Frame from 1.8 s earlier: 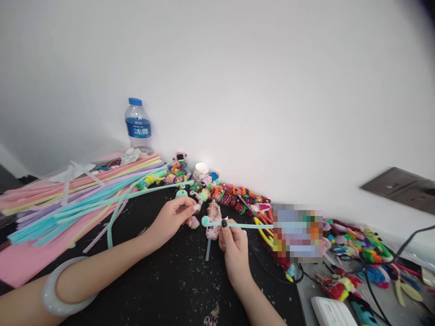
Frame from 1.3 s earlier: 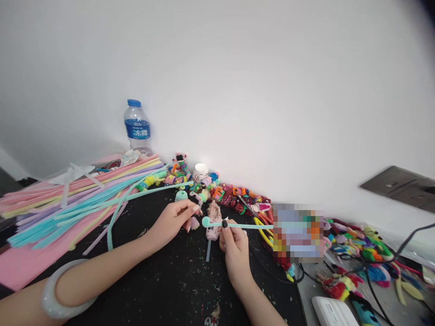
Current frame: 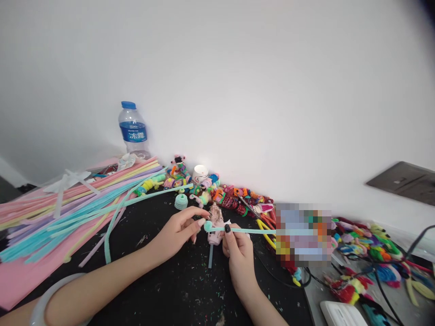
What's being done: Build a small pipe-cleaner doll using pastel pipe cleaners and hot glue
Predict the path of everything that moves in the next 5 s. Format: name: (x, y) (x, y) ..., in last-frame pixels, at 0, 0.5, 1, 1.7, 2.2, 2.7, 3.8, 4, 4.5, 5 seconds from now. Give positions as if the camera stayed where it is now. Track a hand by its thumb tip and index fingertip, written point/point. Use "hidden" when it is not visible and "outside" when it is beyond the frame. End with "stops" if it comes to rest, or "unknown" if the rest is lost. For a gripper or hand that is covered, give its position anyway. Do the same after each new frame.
mint pipe cleaner with coiled end: (251, 231) (252, 236) (250, 237) (249, 235) (247, 235) (248, 234) (237, 226) stops
left hand: (204, 220)/(209, 217) (205, 224)/(209, 224) (203, 223)/(205, 224) (203, 218)/(205, 223) (204, 222)/(205, 227) (205, 224)/(204, 233) (207, 248)/(202, 256) stops
right hand: (227, 227)/(225, 245) (225, 228)/(218, 239) (227, 227)/(220, 239) (226, 227)/(220, 241) (224, 228)/(218, 241) (224, 228)/(217, 243) (217, 236)/(219, 253) stops

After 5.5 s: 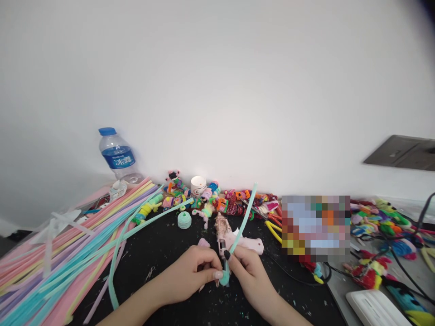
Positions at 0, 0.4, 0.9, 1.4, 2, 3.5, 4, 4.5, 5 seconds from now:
mint pipe cleaner with coiled end: (241, 232) (233, 230) (233, 230) (231, 231) (227, 232) (229, 233) (236, 229) (250, 233) (253, 231)
left hand: (222, 273)/(219, 281) (222, 274)/(219, 282) (222, 274)/(219, 282) (222, 275)/(219, 283) (224, 283)/(221, 292) (225, 282)/(221, 290) (224, 271)/(220, 278) (219, 250)/(221, 252) (219, 251)/(220, 249)
right hand: (226, 253)/(228, 272) (226, 252)/(230, 271) (226, 253)/(232, 271) (226, 255)/(231, 275) (224, 260)/(236, 276) (225, 257)/(235, 275) (229, 247)/(236, 265) (232, 241)/(236, 263) (234, 241)/(235, 265)

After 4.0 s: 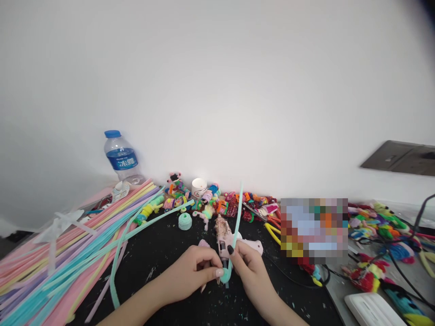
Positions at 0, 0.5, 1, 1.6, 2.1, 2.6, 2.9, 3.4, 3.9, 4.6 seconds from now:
mint pipe cleaner with coiled end: (237, 231) (249, 234) (253, 232) (256, 247) (243, 232) (225, 233) (248, 229) (253, 231) (252, 238) (252, 236)
left hand: (224, 272)/(220, 279) (219, 251)/(221, 254) (219, 252)/(220, 250) (216, 248)/(215, 255) (221, 265)/(216, 273) (222, 273)/(216, 281) (221, 256)/(219, 258) (221, 254)/(222, 261) (222, 274)/(213, 282) (223, 263)/(217, 273)
right hand: (229, 248)/(236, 266) (232, 243)/(236, 264) (234, 242)/(235, 266) (228, 249)/(228, 266) (227, 251)/(232, 273) (222, 262)/(231, 282) (229, 248)/(230, 265) (229, 249)/(231, 267) (226, 254)/(230, 274) (232, 248)/(234, 269)

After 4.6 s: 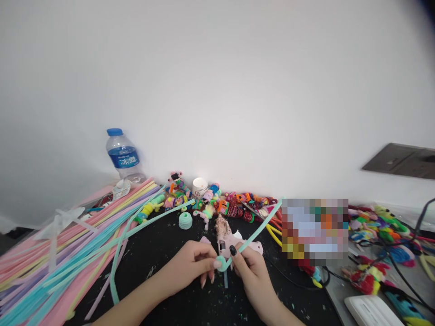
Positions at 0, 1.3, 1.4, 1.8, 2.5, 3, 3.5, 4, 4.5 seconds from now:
mint pipe cleaner with coiled end: (253, 236) (257, 255) (256, 254) (262, 249) (255, 243) (251, 239) (255, 248) (270, 265) (222, 218)
small pink, lilac and yellow pipe-cleaner ball: (205, 241) hidden hidden (204, 242) (215, 258) (215, 261) (217, 252) (217, 253) (211, 242)
left hand: (223, 262)/(217, 272) (220, 258)/(200, 265) (218, 251)/(200, 261) (210, 245)/(213, 235) (218, 269)/(220, 257) (222, 273)/(221, 264) (218, 260)/(221, 250) (218, 261)/(220, 251) (209, 237)/(208, 238)
right hand: (232, 248)/(234, 268) (220, 263)/(221, 281) (223, 259)/(223, 277) (231, 247)/(230, 265) (228, 252)/(225, 271) (223, 255)/(224, 276) (225, 252)/(225, 271) (228, 252)/(233, 273) (228, 251)/(231, 269)

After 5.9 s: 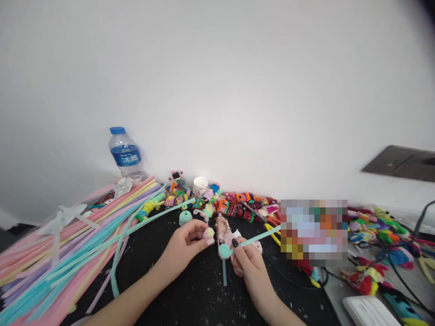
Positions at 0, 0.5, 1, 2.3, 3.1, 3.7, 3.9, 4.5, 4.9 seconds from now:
mint pipe cleaner with coiled end: (256, 238) (237, 228) (230, 225) (221, 225) (218, 206) (217, 210) stops
small pink, lilac and yellow pipe-cleaner ball: (209, 235) (212, 240) (206, 236) (211, 237) (194, 217) (201, 227) stops
pink hot glue gun: (224, 239) (224, 239) (224, 240) (227, 241) (233, 245) (238, 238) stops
left hand: (212, 240)/(209, 233) (215, 247)/(213, 241) (208, 238)/(209, 231) (213, 241)/(214, 237) (196, 219)/(194, 215) (203, 231)/(202, 224) (203, 231)/(201, 223) (201, 231)/(200, 226) (199, 229)/(198, 223)
right hand: (233, 242)/(235, 257) (236, 242)/(233, 254) (240, 253)/(232, 233) (241, 250)/(231, 234) (234, 251)/(228, 245) (231, 248)/(226, 236) (230, 247)/(225, 232) (229, 251)/(225, 242) (231, 247)/(227, 238)

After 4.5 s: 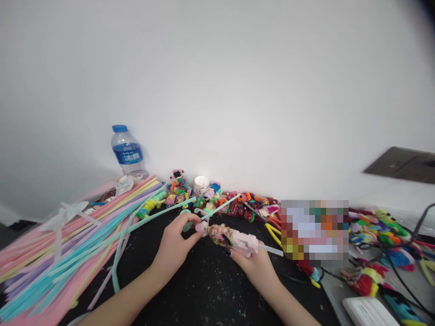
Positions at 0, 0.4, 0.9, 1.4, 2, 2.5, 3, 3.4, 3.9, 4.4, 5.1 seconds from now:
mint pipe cleaner with coiled end: (217, 210) (216, 208) (217, 210) (216, 208) (216, 208) (217, 210) (217, 209) (217, 206) (232, 232) (236, 242) (247, 245)
small pink, lilac and yellow pipe-cleaner ball: (200, 227) (200, 226) (201, 227) (200, 225) (200, 226) (201, 229) (201, 227) (197, 219) (212, 243) (208, 237) (212, 254)
pink hot glue gun: (237, 239) (237, 237) (238, 238) (236, 241) (236, 240) (237, 240) (236, 240) (225, 243) (221, 249) stops
left hand: (202, 230)/(201, 225) (200, 228)/(199, 221) (200, 231)/(201, 225) (200, 229)/(200, 223) (199, 228)/(199, 222) (200, 231)/(202, 226) (201, 229)/(202, 225) (200, 222)/(195, 216) (216, 253)/(212, 239) (213, 243)/(210, 235) (216, 271)/(213, 248)
right hand: (229, 250)/(226, 241) (231, 246)/(227, 238) (231, 247)/(227, 239) (230, 250)/(228, 248) (232, 249)/(230, 250) (233, 248)/(230, 249) (232, 247)/(232, 250) (241, 255)/(232, 233) (235, 249)/(226, 231) (238, 243)/(229, 236) (241, 242)/(233, 242)

